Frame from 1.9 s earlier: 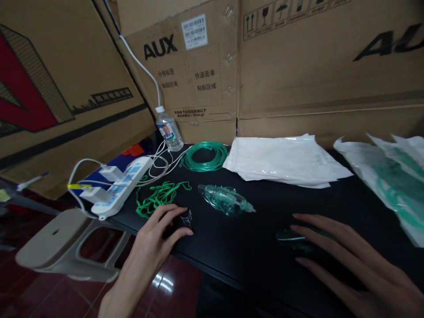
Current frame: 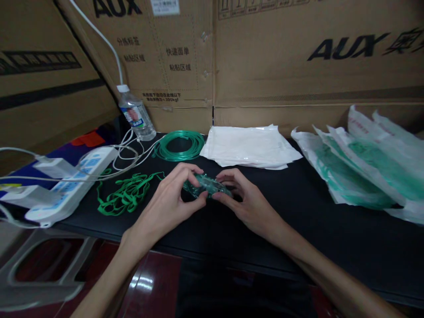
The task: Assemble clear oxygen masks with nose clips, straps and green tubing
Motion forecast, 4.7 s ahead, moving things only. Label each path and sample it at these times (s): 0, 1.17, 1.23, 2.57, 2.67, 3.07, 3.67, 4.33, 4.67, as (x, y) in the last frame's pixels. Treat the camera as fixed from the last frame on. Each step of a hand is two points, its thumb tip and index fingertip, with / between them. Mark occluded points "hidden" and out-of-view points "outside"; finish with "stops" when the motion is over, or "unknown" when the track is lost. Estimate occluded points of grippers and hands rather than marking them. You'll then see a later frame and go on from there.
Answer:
clear green oxygen mask: (208, 185) (199, 181) stops
left hand: (204, 191)/(201, 189) (148, 209)/(151, 206) (151, 219)/(154, 214) (159, 217)/(160, 215) (159, 217)/(160, 216) (160, 220)/(153, 217) (160, 210)/(169, 204) (151, 219)/(161, 202) (152, 215)/(161, 205)
right hand: (214, 194)/(215, 182) (197, 207)/(191, 212) (184, 219)/(177, 223) (172, 216)/(164, 221) (170, 218)/(165, 221) (178, 218)/(166, 226) (173, 220)/(172, 224) (170, 217)/(167, 225) (169, 220)/(165, 224)

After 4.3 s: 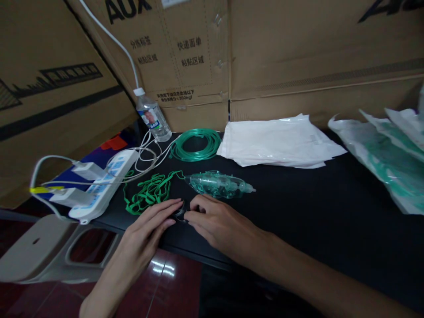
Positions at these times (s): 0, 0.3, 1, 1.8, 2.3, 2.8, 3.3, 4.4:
small metal nose clips: (181, 213) (178, 210) (177, 211) (191, 201) (186, 201) (180, 204) (179, 200) (180, 198)
left hand: (172, 222)/(180, 204) (172, 218)/(180, 207) (169, 219)/(176, 222) (193, 201)/(184, 209) (178, 200)/(180, 204) (178, 208)/(181, 210) (173, 198)/(176, 203) (176, 203)/(183, 207)
right hand: (190, 220)/(188, 228) (189, 224)/(185, 227) (187, 228)/(182, 230) (202, 236)/(197, 236) (203, 221)/(184, 219) (196, 219)/(186, 216) (191, 212)/(183, 204) (198, 214)/(192, 213)

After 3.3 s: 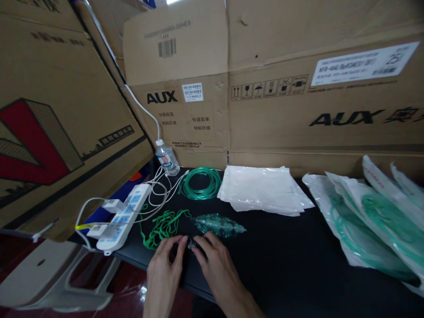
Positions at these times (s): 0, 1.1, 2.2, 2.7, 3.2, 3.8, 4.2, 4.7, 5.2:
small metal nose clips: (190, 244) (191, 242) hidden hidden (199, 246) stops
white and clear packaging bag: (396, 194) (396, 194) (420, 214) outside (311, 215) (296, 215) (290, 213) (286, 211) (295, 213)
coil of green tubing: hidden hidden outside outside (329, 213) (315, 219) (309, 217) (302, 215) (313, 221)
clear green oxygen mask: hidden hidden hidden hidden (325, 190) (309, 193) (300, 189) (296, 189) (309, 197)
green elastic strap: hidden hidden hidden hidden (353, 211) (333, 218) (327, 215) (321, 214) (333, 222)
right hand: (196, 249)/(191, 242) (202, 251)/(197, 250) outside outside unknown

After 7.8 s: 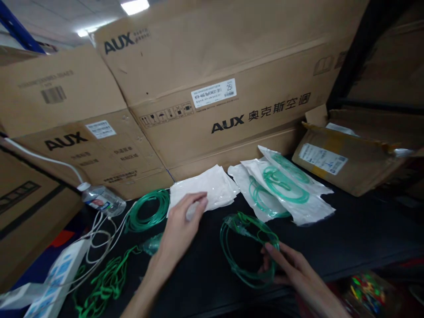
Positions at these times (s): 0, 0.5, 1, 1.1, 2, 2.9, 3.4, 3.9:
coil of green tubing: (249, 252) (233, 260) (229, 260) (229, 260) (226, 250) (223, 241) stops
clear green oxygen mask: (238, 224) (230, 233) (225, 228) (224, 229) (240, 225) (241, 220) (239, 221) (266, 205)
green elastic strap: (255, 228) (251, 251) (249, 245) (249, 244) (246, 234) (247, 225) (245, 234) (252, 234)
left hand: (209, 203)/(211, 198) (231, 279)/(235, 269) (234, 262)/(240, 262) (232, 262)/(239, 260) (235, 247)/(237, 250) (237, 245)/(245, 256) (232, 247)/(237, 249) (238, 246)/(245, 245)
right hand: (266, 244)/(261, 255) (262, 255)/(269, 257) (223, 232)/(222, 227) (223, 233)/(221, 230) (230, 236)/(238, 225) (232, 229)/(235, 223) (225, 225)/(235, 225) (256, 207)/(259, 207)

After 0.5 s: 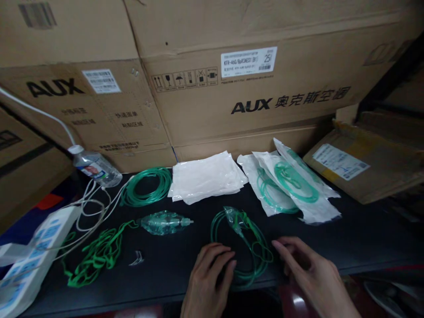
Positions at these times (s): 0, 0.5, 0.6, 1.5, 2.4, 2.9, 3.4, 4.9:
coil of green tubing: (238, 247) (234, 246) (235, 247) (230, 237) (230, 229) (228, 229) (231, 230) (172, 181)
clear green oxygen mask: (235, 220) (230, 215) (229, 216) (246, 214) (253, 210) (250, 210) (287, 199) hidden
green elastic strap: (255, 240) (254, 234) (254, 234) (252, 224) (258, 216) (253, 224) (265, 225) hidden
left hand: (232, 264)/(238, 255) (235, 248)/(242, 249) (234, 248)/(241, 247) (237, 234)/(239, 238) (244, 234)/(251, 245) (238, 234)/(243, 237) (244, 234)/(252, 234) (142, 158)/(148, 173)
right hand: (269, 246)/(272, 248) (229, 219)/(229, 214) (228, 219)/(227, 216) (237, 223)/(244, 214) (246, 218)/(245, 211) (236, 213)/(244, 213) (278, 199)/(277, 200) unknown

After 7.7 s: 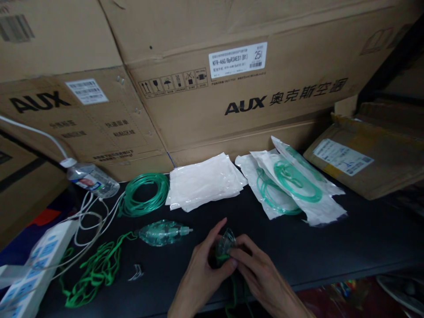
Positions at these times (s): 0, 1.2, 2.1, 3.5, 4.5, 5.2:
clear green oxygen mask: (226, 245) (222, 246) (222, 248) (223, 250) (227, 238) (221, 235)
green elastic strap: (232, 281) (235, 258) (239, 257) (240, 245) (240, 271) (274, 275)
left hand: (232, 261)/(223, 221) (222, 259)/(229, 239) (226, 256)/(225, 251) (219, 247)/(220, 248) (218, 245)/(222, 237) (215, 248)/(227, 235)
right hand: (236, 260)/(219, 258) (235, 255)/(226, 250) (236, 251)/(233, 257) (240, 248)/(234, 250) (244, 264)/(233, 270) (270, 241)/(267, 247)

